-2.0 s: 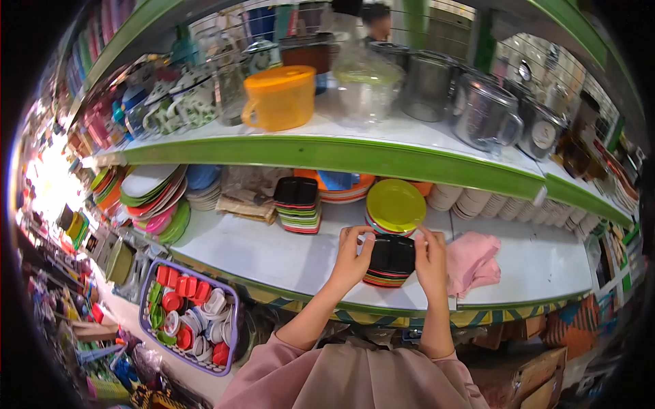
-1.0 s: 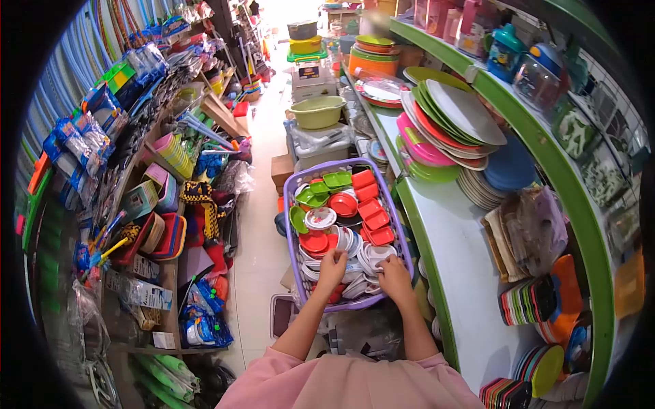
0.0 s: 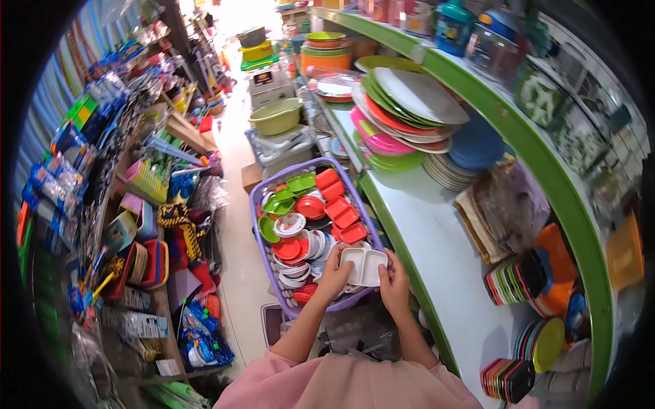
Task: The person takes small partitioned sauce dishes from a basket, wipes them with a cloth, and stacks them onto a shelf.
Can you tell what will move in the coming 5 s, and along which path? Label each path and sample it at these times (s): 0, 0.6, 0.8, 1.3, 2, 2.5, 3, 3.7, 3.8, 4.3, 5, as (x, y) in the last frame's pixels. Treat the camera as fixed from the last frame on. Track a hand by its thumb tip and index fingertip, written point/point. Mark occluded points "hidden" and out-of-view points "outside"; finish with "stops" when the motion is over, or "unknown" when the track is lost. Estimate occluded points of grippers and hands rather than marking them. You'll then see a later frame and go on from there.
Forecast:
white divided sauce dish: (363, 267) (492, 365) (508, 385) (523, 400) (521, 398) (522, 398) (529, 397) (525, 395) (528, 396) outside outside
left hand: (352, 264)/(353, 248) (497, 360)/(507, 350) (515, 380)/(524, 372) (529, 400)/(538, 392) (527, 397)/(536, 390) (529, 396)/(537, 389) (536, 400)/(534, 396) (530, 395)/(533, 390) (530, 396)/(534, 391) outside outside
right hand: (383, 266)/(385, 252) (520, 383)/(532, 372) outside/(542, 405) outside outside/(532, 405) outside/(534, 405) outside/(531, 405) outside outside outside outside

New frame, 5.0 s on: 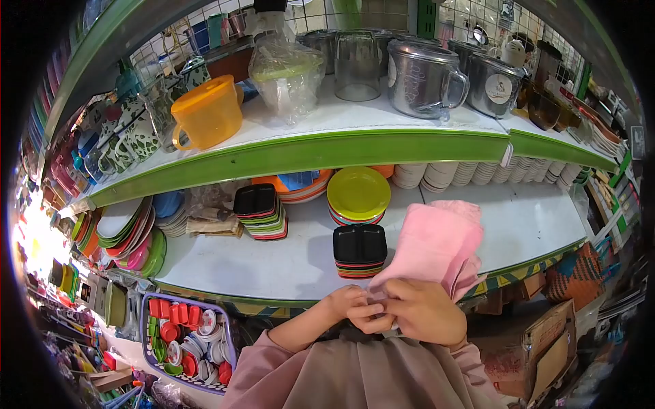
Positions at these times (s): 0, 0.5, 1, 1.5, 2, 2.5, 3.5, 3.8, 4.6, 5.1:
pink cloth: (435, 245) (443, 255) (463, 239) (457, 241) stops
white divided sauce dish: (381, 309) (389, 307) (378, 284) (350, 244) (362, 237) (361, 240) (359, 234) stops
red divided sauce dish: (179, 314) (179, 314) (179, 314) (179, 314) (179, 314) (179, 314) (179, 314) (179, 314) (165, 317) (212, 302)
left hand: (392, 314)/(394, 311) (379, 314)/(382, 314) (370, 285)/(359, 278) (325, 233)/(326, 228) (341, 230)/(342, 219) (341, 231)/(343, 222) (164, 342)/(165, 339) (170, 330)/(173, 331) (166, 325)/(168, 326) (210, 306)/(205, 298)
right hand: (395, 316)/(383, 309) (419, 296)/(404, 284) (450, 271)/(436, 255) (408, 245)/(407, 220) (385, 229)/(381, 213) (381, 231)/(379, 219) (174, 308)/(174, 306) (173, 309)/(172, 307) (168, 310)/(165, 304) (219, 293)/(216, 288)

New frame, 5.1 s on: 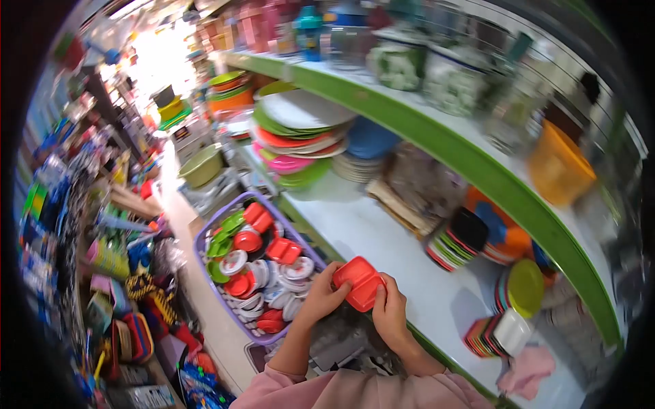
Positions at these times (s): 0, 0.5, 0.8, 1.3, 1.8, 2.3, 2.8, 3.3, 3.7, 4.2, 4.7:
pink cloth: (527, 371) (527, 371) (527, 370) (538, 375) (541, 375) (526, 363) (541, 371) (542, 375) stops
red divided sauce dish: (359, 283) (493, 350) (517, 353) (525, 354) (523, 358) (522, 352) (529, 348) (525, 352) (510, 370) (497, 389) (491, 401)
left hand: (349, 282)/(348, 269) (498, 335)/(499, 332) (522, 338)/(523, 333) (525, 348)/(531, 339) (525, 350)/(529, 343) (527, 338)/(530, 330) (528, 343)/(530, 341) (522, 349)/(527, 345) (501, 374)/(500, 381) (494, 403)/(496, 406) (489, 408)/(488, 408)
right hand: (380, 286)/(378, 276) (530, 365)/(542, 355) (512, 369)/(520, 357) (517, 378)/(524, 365) (521, 373)/(532, 359) (523, 373)/(536, 359) (513, 373)/(520, 362) (518, 381)/(528, 366) (521, 393)/(530, 380) (504, 408)/(512, 395) (510, 401)/(512, 392)

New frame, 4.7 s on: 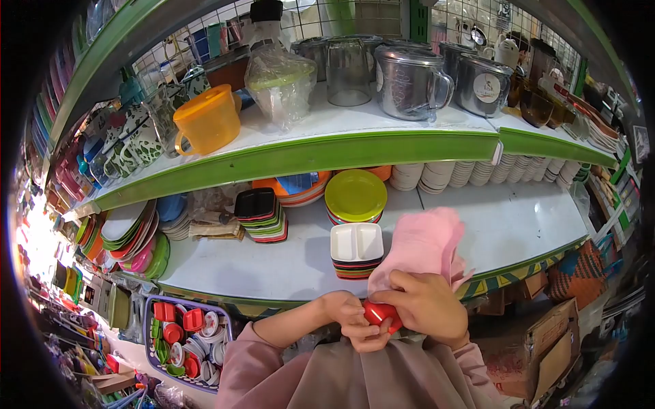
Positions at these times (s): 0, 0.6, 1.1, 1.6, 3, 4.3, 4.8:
pink cloth: (422, 248) (443, 248) (444, 242) stops
red divided sauce dish: (382, 315) (366, 271) (346, 242) (357, 237) (354, 240) (296, 203) (296, 198)
stack of multicolored divided sauce dishes: (355, 266) (355, 266) (355, 266) (355, 266) (352, 263) (299, 228) (301, 223)
left hand: (387, 321)/(387, 323) (353, 265)/(346, 267) (329, 226)/(328, 227) (334, 227)/(338, 217) (323, 246)/(336, 244) (284, 234)/(293, 226) (292, 232)/(292, 224)
right hand: (397, 303)/(382, 295) (447, 270)/(433, 257) (401, 241)/(400, 220) (374, 223)/(373, 211) (385, 242)/(368, 240) (324, 218)/(312, 216) (323, 216)/(312, 214)

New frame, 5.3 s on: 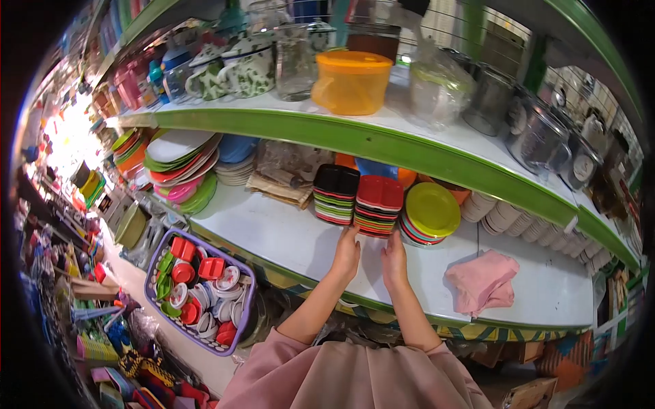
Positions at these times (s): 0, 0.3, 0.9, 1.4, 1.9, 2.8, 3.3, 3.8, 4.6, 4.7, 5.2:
pink cloth: (482, 282) (482, 282) hidden hidden hidden (488, 279) (468, 283) (479, 280) (468, 281) (478, 281) (470, 282)
green divided sauce dish: hidden (160, 284) (160, 284) (164, 286) (174, 292) (419, 266) (429, 259) (429, 268) (417, 271) (425, 275) (429, 292)
left hand: (358, 225)/(360, 220) (305, 248)/(307, 241) (167, 303)/(167, 301) (162, 294)/(158, 301) (169, 301)/(169, 297) (411, 265)/(411, 257) (422, 259)/(423, 253) (424, 266)/(425, 259) (414, 276)/(423, 260) (409, 276)/(421, 264) (421, 294)/(425, 306)
right hand: (399, 231)/(389, 226) (355, 249)/(355, 239) (182, 276)/(181, 276) (172, 287)/(177, 282) (185, 287)/(185, 277) (460, 280)/(463, 268) (439, 286)/(433, 272) (448, 284)/(441, 269) (438, 281)/(436, 265) (461, 280)/(463, 262) (445, 301)/(436, 289)

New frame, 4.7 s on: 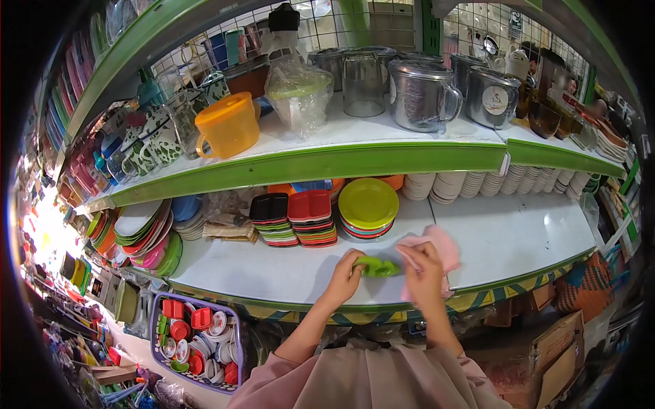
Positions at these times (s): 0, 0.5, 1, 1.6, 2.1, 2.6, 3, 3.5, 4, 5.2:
pink cloth: (434, 256) (424, 259) (443, 260) (448, 257) (448, 257) (448, 257) hidden hidden hidden (452, 250)
green divided sauce dish: (377, 267) (385, 283) (390, 291) (364, 269) stops
green divided sauce dish: (161, 338) (161, 338) (161, 338) (161, 338) (161, 338) (161, 338) (161, 338) (163, 340) (165, 346) (379, 257)
left hand: (362, 273)/(368, 258) (378, 287)/(385, 297) (375, 291)/(382, 292) (350, 268)/(346, 257) (347, 271)/(344, 256) (251, 283)/(247, 276) (164, 346)/(164, 342) (164, 341)/(168, 343) (167, 350)/(170, 347) (367, 257)/(369, 250)
right hand: (409, 261)/(401, 245) (398, 287)/(382, 278) (409, 277)/(397, 269) (382, 267)/(384, 254) (381, 266)/(379, 255) (266, 271)/(263, 265) (172, 314)/(173, 313) (167, 334)/(165, 333) (171, 339)/(168, 339) (417, 266)/(418, 253)

